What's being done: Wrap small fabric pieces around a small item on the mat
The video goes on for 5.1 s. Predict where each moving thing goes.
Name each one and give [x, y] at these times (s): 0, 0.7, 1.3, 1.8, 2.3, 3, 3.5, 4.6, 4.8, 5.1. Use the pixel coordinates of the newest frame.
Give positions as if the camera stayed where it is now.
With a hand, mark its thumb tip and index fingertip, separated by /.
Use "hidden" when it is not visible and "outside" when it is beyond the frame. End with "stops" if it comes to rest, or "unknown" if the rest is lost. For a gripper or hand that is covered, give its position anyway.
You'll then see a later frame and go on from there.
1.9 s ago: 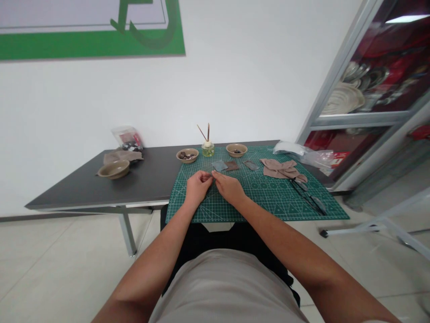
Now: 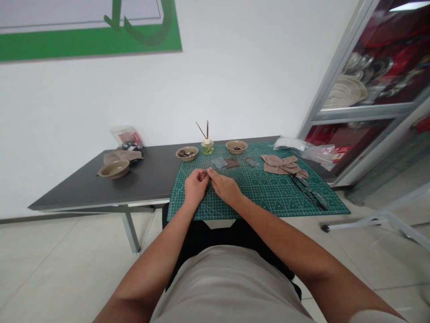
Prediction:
small gray fabric piece: [208, 171] [216, 170] [208, 172] [210, 171] [208, 172] [209, 172] [210, 171] [210, 173] [209, 172] [217, 170]
right hand: [213, 180]/[206, 170] [220, 171]/[217, 165] [214, 179]/[206, 170] [215, 179]/[207, 170] [214, 179]/[205, 170] [215, 179]/[206, 170] [215, 179]/[206, 170] [215, 179]/[206, 170] [215, 179]/[206, 171] [221, 173]/[213, 166]

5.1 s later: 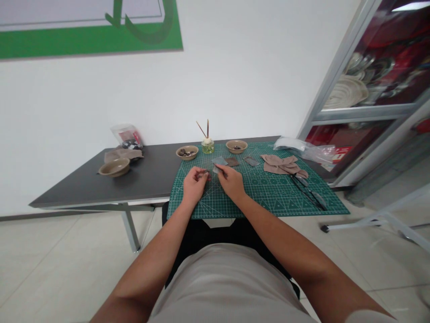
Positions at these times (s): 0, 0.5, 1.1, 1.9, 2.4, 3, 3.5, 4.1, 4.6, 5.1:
right hand: [220, 172]/[213, 165] [219, 173]/[213, 169] [213, 175]/[209, 171] [214, 176]/[212, 174] stops

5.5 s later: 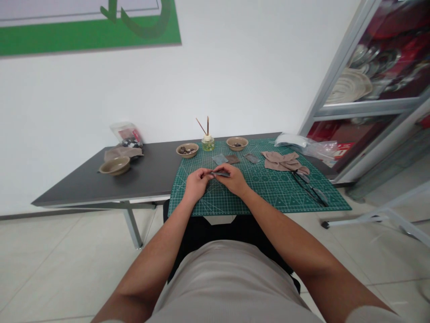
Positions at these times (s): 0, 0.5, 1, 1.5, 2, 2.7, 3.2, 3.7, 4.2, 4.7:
small dark button: [210, 172] [210, 170] [210, 173] [211, 173] [211, 173] [192, 167] stops
small gray fabric piece: [220, 172] [222, 169] [218, 172] [220, 173] [219, 173] [203, 158] [199, 161] [196, 163] stops
left hand: [211, 176]/[213, 173] [212, 173]/[212, 171] [213, 177]/[213, 172] [212, 177]/[212, 173] [212, 177]/[212, 173] [197, 168]/[192, 165] [198, 168]/[193, 166] [198, 169]/[195, 166] stops
right hand: [215, 175]/[214, 173] [218, 169]/[219, 167] [215, 174]/[214, 172] [215, 174]/[214, 173] [215, 174]/[214, 173] [205, 157]/[201, 156] [195, 170]/[196, 169] [208, 127]/[214, 122] [204, 122]/[205, 125] [207, 111]/[209, 117]

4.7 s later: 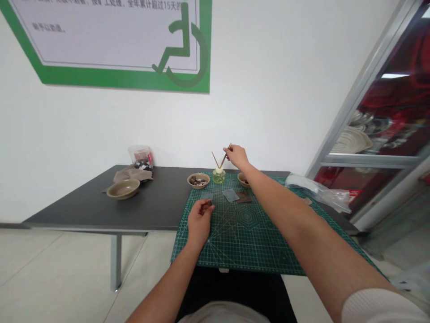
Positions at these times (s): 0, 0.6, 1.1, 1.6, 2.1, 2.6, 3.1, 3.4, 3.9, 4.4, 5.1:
small dark button: [208, 205] [212, 205] [217, 206] [217, 206] [218, 207] [219, 206] [220, 208] stops
wooden-handled brush: [226, 155] [249, 181] [242, 199] [242, 200] [242, 201] [255, 185] [236, 153] [232, 160] [233, 160] [231, 158] [230, 155]
left hand: [213, 206]/[211, 202] [218, 206]/[214, 201] [224, 211]/[218, 205] [224, 211]/[218, 206] [223, 211]/[218, 205] [223, 209]/[217, 204] [223, 212]/[219, 208] stops
right hand: [225, 148]/[226, 153] [255, 174]/[255, 177] [250, 190]/[250, 195] [250, 192]/[250, 196] [251, 192]/[252, 196] [264, 176]/[264, 181] [238, 147]/[240, 150] [234, 152]/[236, 155] [235, 151]/[237, 154] [230, 150]/[232, 152] [229, 148]/[230, 147]

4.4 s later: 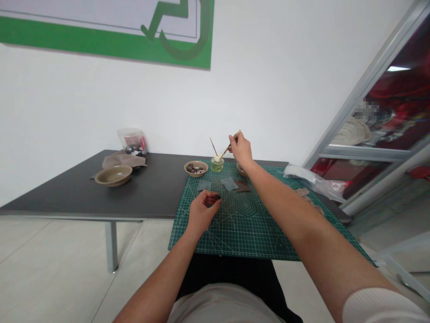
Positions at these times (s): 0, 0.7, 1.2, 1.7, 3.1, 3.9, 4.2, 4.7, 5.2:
wooden-handled brush: [230, 145] [229, 142] [227, 144] [227, 144] [227, 138] [225, 142] [228, 138] [223, 140] [222, 141]
right hand: [229, 136]/[231, 138] [228, 134]/[229, 133] [226, 135]/[228, 133] [225, 135]/[227, 133] [220, 138]/[224, 138] [218, 143]/[221, 143] [220, 140]/[223, 139] [216, 143]/[219, 143] [214, 145]/[217, 147]

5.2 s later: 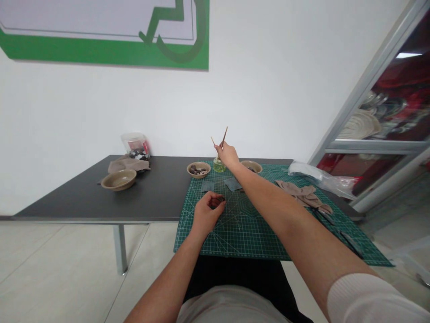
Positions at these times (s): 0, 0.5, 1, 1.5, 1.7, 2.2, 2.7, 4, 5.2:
left hand: [225, 202]/[223, 199] [224, 201]/[222, 198] [224, 202]/[222, 199] [224, 201]/[222, 198] [222, 198]/[218, 194] [224, 200]/[223, 195] [227, 201]/[221, 187] [222, 200]/[220, 190] [219, 200]/[217, 190]
right hand: [216, 145]/[219, 147] [220, 144]/[222, 147] [217, 149]/[221, 152] [220, 146]/[223, 148] [222, 150]/[229, 150] [222, 199]/[223, 198] [230, 195]/[230, 191] [225, 156]/[227, 153] [216, 159]/[222, 155]

